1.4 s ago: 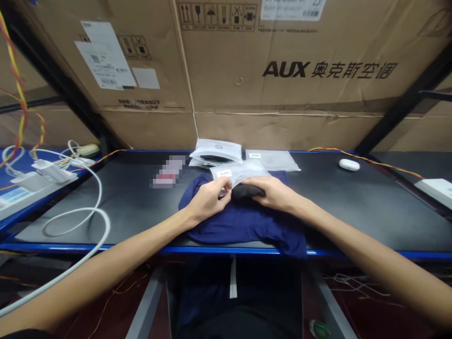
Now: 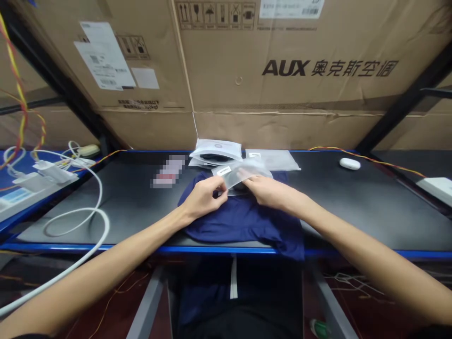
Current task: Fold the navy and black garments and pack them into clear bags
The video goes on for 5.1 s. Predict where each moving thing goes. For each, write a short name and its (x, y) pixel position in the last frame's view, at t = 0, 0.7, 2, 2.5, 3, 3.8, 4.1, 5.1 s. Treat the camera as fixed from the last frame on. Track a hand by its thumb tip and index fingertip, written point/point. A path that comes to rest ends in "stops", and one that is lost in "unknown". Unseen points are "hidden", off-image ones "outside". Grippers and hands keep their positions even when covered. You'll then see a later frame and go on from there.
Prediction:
frosted clear bag: (242, 171) (243, 173) (238, 178) (243, 179) (246, 179) (241, 142) (219, 142) (214, 143)
left hand: (225, 193)/(225, 194) (221, 190)/(229, 187) (265, 195)/(261, 193) (234, 195)/(233, 198) (215, 193)/(219, 187) (222, 153)/(237, 139) (216, 150)/(225, 141) (235, 213)/(246, 190)

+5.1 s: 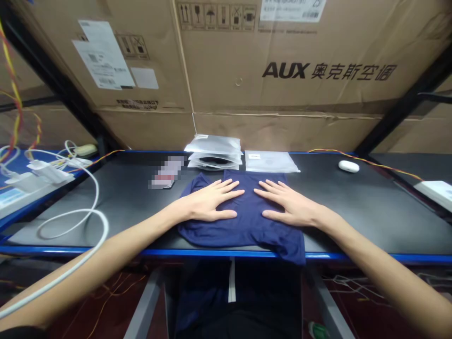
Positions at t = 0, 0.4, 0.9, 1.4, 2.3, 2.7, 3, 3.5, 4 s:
navy garment: (246, 213) (246, 213) (244, 209) (242, 213) (246, 209) (243, 208) (243, 200) (243, 195) (233, 193)
left hand: (234, 216)/(245, 192) (235, 210)/(243, 189) (226, 175)/(224, 173) (224, 176)/(225, 172) (218, 198)/(226, 192) (192, 237)/(202, 226) (200, 198)/(200, 199) (201, 190)/(198, 187) (195, 193)/(177, 196)
right hand: (264, 215)/(254, 191) (265, 212)/(256, 191) (282, 179)/(279, 174) (285, 177)/(284, 176) (289, 201)/(280, 196) (298, 248)/(287, 232) (303, 215)/(296, 216) (291, 196)/(294, 194) (241, 219)/(231, 200)

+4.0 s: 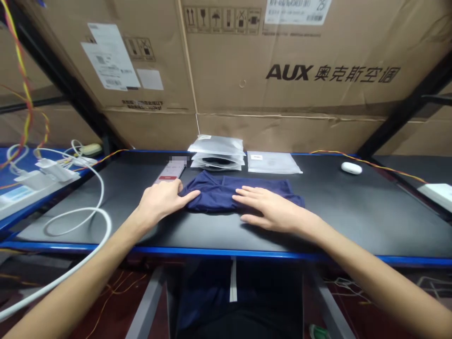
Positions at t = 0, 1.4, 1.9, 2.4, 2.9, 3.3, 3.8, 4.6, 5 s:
navy garment: (237, 193) (256, 194) (250, 194) (252, 190) (270, 196) (262, 196) (270, 198) (277, 208) (278, 206)
frosted clear bag: (274, 163) (274, 163) (274, 163) (274, 163) (274, 163) (274, 163) (274, 163) (266, 174) (264, 174)
left hand: (198, 193)/(180, 196) (250, 208)/(252, 200) (221, 196)/(208, 201) (241, 179)/(237, 173) (254, 218)/(257, 193) (225, 208)/(225, 187) (238, 198)/(240, 182) (250, 192)/(252, 187) (244, 189)/(250, 189)
right hand: (243, 220)/(233, 200) (280, 204)/(270, 192) (276, 202)/(266, 191) (289, 207)/(283, 189) (295, 204)/(285, 190) (269, 210)/(259, 190) (276, 215)/(264, 193) (290, 230)/(272, 204) (293, 212)/(274, 199)

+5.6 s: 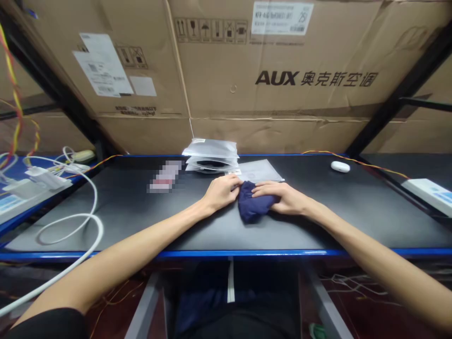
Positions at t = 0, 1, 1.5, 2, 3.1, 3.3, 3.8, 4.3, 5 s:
navy garment: (255, 202) (255, 183) (259, 176) (259, 176) (257, 176) (253, 180) (252, 186) (256, 182) hidden
left hand: (236, 188)/(243, 189) (239, 187)/(242, 184) (238, 189)/(243, 187) (237, 187)/(242, 187) (234, 188)/(238, 189) (228, 186)/(240, 183) (230, 187)/(240, 183) (243, 184)/(245, 185) (276, 197)/(272, 192)
right hand: (269, 202)/(252, 198) (256, 189)/(252, 180) (249, 180)/(253, 179) (261, 184)/(250, 178) (259, 184)/(256, 184) (261, 192)/(251, 187) (283, 196)/(275, 186) (282, 193)/(272, 191) (283, 193)/(275, 191)

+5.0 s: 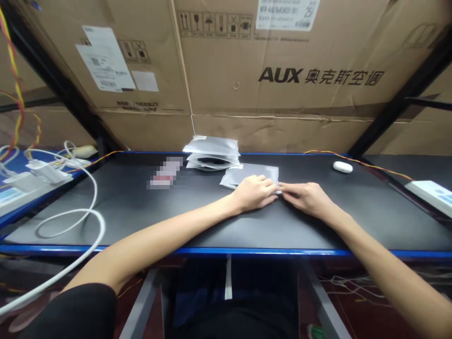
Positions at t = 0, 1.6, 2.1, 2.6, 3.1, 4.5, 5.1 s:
frosted clear bag: (251, 176) (255, 183) (227, 141) (217, 141) (216, 143) (211, 142) (211, 142)
left hand: (277, 196)/(273, 191) (239, 190)/(252, 181) (211, 146)/(223, 139) (219, 154)/(218, 140) (218, 157)/(217, 139) unknown
right hand: (284, 192)/(276, 190) (285, 195)/(277, 195) (285, 192)/(277, 191) (277, 199)/(270, 195) (269, 205)/(263, 193) (253, 205)/(245, 182) unknown

